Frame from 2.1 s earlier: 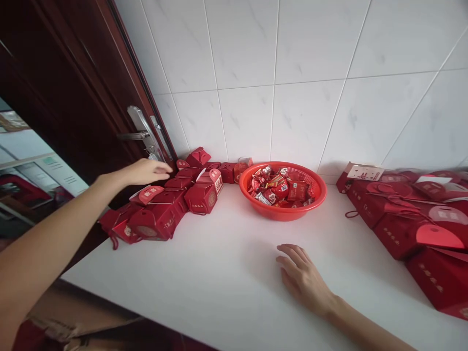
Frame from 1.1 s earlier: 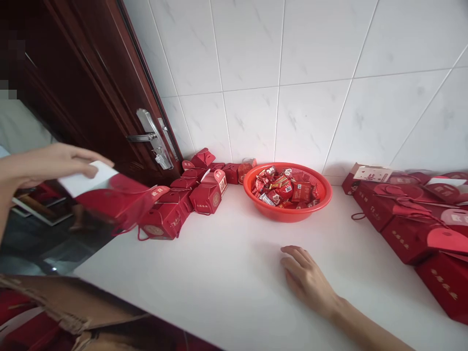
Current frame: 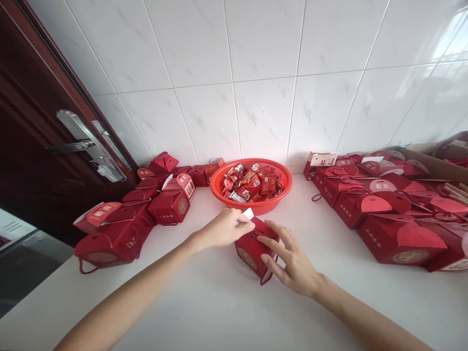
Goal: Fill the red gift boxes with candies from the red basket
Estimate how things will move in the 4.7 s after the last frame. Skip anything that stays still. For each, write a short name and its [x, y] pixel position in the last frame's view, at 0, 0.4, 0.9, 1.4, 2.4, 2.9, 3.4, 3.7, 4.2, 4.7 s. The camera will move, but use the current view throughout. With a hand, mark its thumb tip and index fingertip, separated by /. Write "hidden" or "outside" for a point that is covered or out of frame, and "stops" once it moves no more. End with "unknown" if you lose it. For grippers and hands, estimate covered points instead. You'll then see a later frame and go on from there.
red gift box with cord handle: [257, 248] [260, 246] [264, 246] [260, 241] [258, 240] [255, 237] [251, 237] stops
left hand: [255, 224]/[247, 238] [254, 222]/[243, 235] [256, 240]/[261, 214] [248, 242]/[254, 210] [238, 250]/[243, 220] [236, 228]/[240, 204] [238, 191]/[240, 189] [252, 208]/[260, 200] [248, 204]/[261, 200] [246, 192]/[259, 185]
right hand: [264, 254]/[257, 238] [260, 256]/[270, 213] [268, 248]/[262, 227] [280, 244]/[282, 241] [272, 240]/[269, 214] [274, 233]/[270, 210] [290, 214]/[280, 213] [282, 221]/[277, 221] [281, 222]/[279, 222] [291, 215]/[290, 216]

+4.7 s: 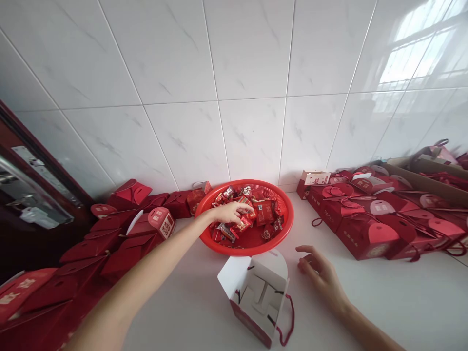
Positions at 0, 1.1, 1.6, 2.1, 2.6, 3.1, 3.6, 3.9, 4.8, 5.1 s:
red candy packet with gold label: hidden hidden [251, 214] [257, 202] [256, 206] [258, 208] [260, 207] stops
orange-red wrapped candy: hidden [243, 214] [246, 209] [249, 199] [245, 200] [243, 201] [244, 204] [245, 201] [243, 203] [242, 204]
left hand: [242, 226]/[255, 213] [247, 227]/[253, 216] [252, 217]/[255, 207] [255, 206]/[253, 190] [243, 201]/[244, 193] [246, 201]/[246, 198] [247, 205]/[244, 197] [242, 207]/[241, 202] [232, 213]/[239, 210] [230, 218]/[240, 217]
right hand: [300, 255]/[297, 252] [302, 257]/[298, 254] [303, 258]/[298, 254] [258, 210]/[265, 199] [253, 203]/[256, 200] [255, 201]/[257, 203] [257, 200]/[263, 204] [261, 197]/[268, 204] [259, 199]/[262, 203] [260, 198]/[260, 201]

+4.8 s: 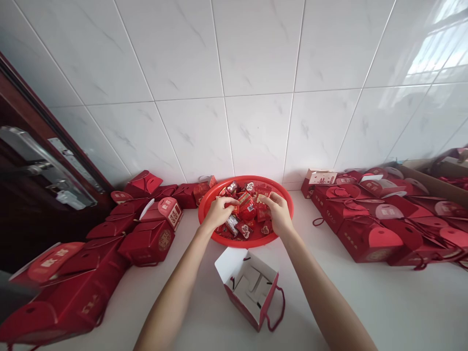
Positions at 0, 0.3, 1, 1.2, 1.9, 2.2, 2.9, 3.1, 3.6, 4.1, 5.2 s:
red candy packet with white emblem: hidden hidden hidden hidden hidden hidden [254, 190] [256, 190] [259, 195] [263, 198] [265, 202]
left hand: [233, 207]/[240, 204] [232, 211]/[241, 212] [233, 226]/[242, 227] [232, 230]/[244, 225] [239, 238]/[248, 238] [240, 235]/[244, 234] [254, 189]/[252, 192] [256, 190]/[253, 192] [259, 195]/[256, 193] [260, 194]/[260, 194] [225, 211]/[228, 210]

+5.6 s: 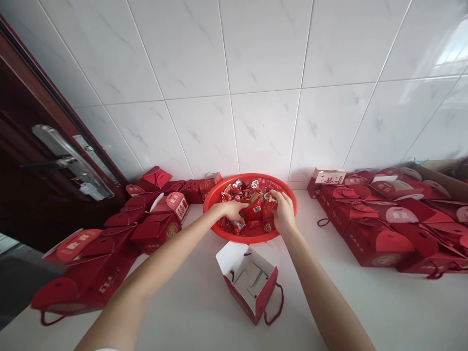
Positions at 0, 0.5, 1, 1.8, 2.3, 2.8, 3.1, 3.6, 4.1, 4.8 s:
red snack packet with black lettering: hidden hidden hidden hidden [238, 204] [241, 194] [244, 193] [254, 191] [263, 195] [262, 195]
left hand: [243, 224]/[249, 209] [241, 216]/[250, 213] [241, 206]/[252, 199] [229, 220]/[238, 217] [238, 210]/[244, 204] [243, 195]/[246, 191] [245, 198]/[250, 188] [245, 193]/[259, 193] [244, 197]/[257, 188] [235, 219]/[244, 220]

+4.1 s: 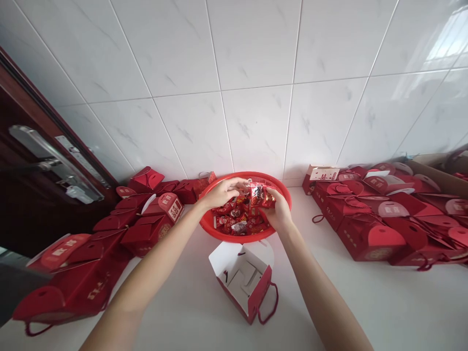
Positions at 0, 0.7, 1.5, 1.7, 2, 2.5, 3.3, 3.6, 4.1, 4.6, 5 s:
red snack packet with black lettering: [257, 194] [256, 194] [257, 194] [255, 195] [250, 197] [243, 201] stops
small red and yellow candy: hidden [237, 212] [243, 196] [243, 195] [237, 197] [228, 202] stops
left hand: [238, 196]/[251, 187] [230, 218]/[239, 219] [244, 200]/[246, 191] [244, 199]/[243, 189] [238, 198]/[238, 190] [228, 198]/[227, 191] [230, 197]/[229, 191] [230, 196]/[229, 192] [230, 196]/[230, 191] [229, 195]/[230, 191] [231, 195]/[232, 195]
right hand: [264, 188]/[265, 187] [265, 188]/[265, 188] [265, 188]/[264, 187] [262, 188]/[261, 187] [258, 187]/[258, 189] [253, 190]/[251, 191] [255, 189]/[252, 192] [253, 189]/[252, 194] [254, 189]/[254, 195] [253, 190]/[253, 196] [253, 191]/[251, 193]

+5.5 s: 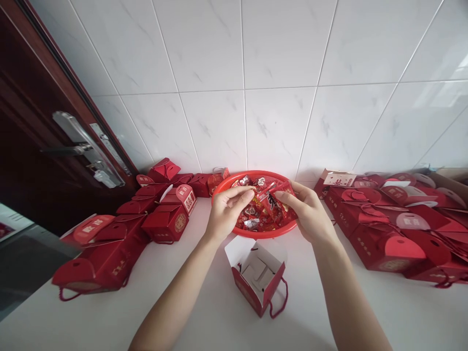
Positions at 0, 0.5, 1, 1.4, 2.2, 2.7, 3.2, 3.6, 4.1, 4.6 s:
red gift box with cord handle: [258, 276] [258, 276] [258, 276] [258, 276] [258, 276] [258, 276] [258, 276] [258, 276] [258, 276] [267, 307]
red candy packet with gold label: hidden hidden hidden hidden [281, 196] [268, 204] [258, 238] [260, 284] stops
red candy packet with white emblem: hidden hidden hidden hidden hidden [280, 196] [287, 197] [279, 203] [269, 218] [278, 239]
red snack packet with black lettering: [270, 198] [271, 197] [281, 196] [262, 206] [260, 274] [260, 274] [260, 274] [260, 274] hidden hidden
small red and yellow candy: [258, 197] [257, 196] [251, 254] [252, 272] hidden hidden hidden hidden hidden hidden
left hand: [257, 192]/[256, 189] [257, 196]/[252, 185] [250, 246]/[260, 245] [258, 210]/[259, 196] [256, 253]/[268, 246] [272, 215]/[268, 211] [256, 228]/[259, 229] [257, 239]/[260, 247] [240, 246]/[236, 239] [244, 264]/[257, 276]
right hand: [276, 190]/[273, 192] [275, 188]/[273, 189] [287, 186]/[287, 191] [270, 197]/[267, 201] [276, 195]/[275, 199] [259, 203]/[265, 199] [273, 197]/[272, 199] [277, 197]/[268, 196] [265, 211]/[258, 211] [275, 230]/[270, 232]

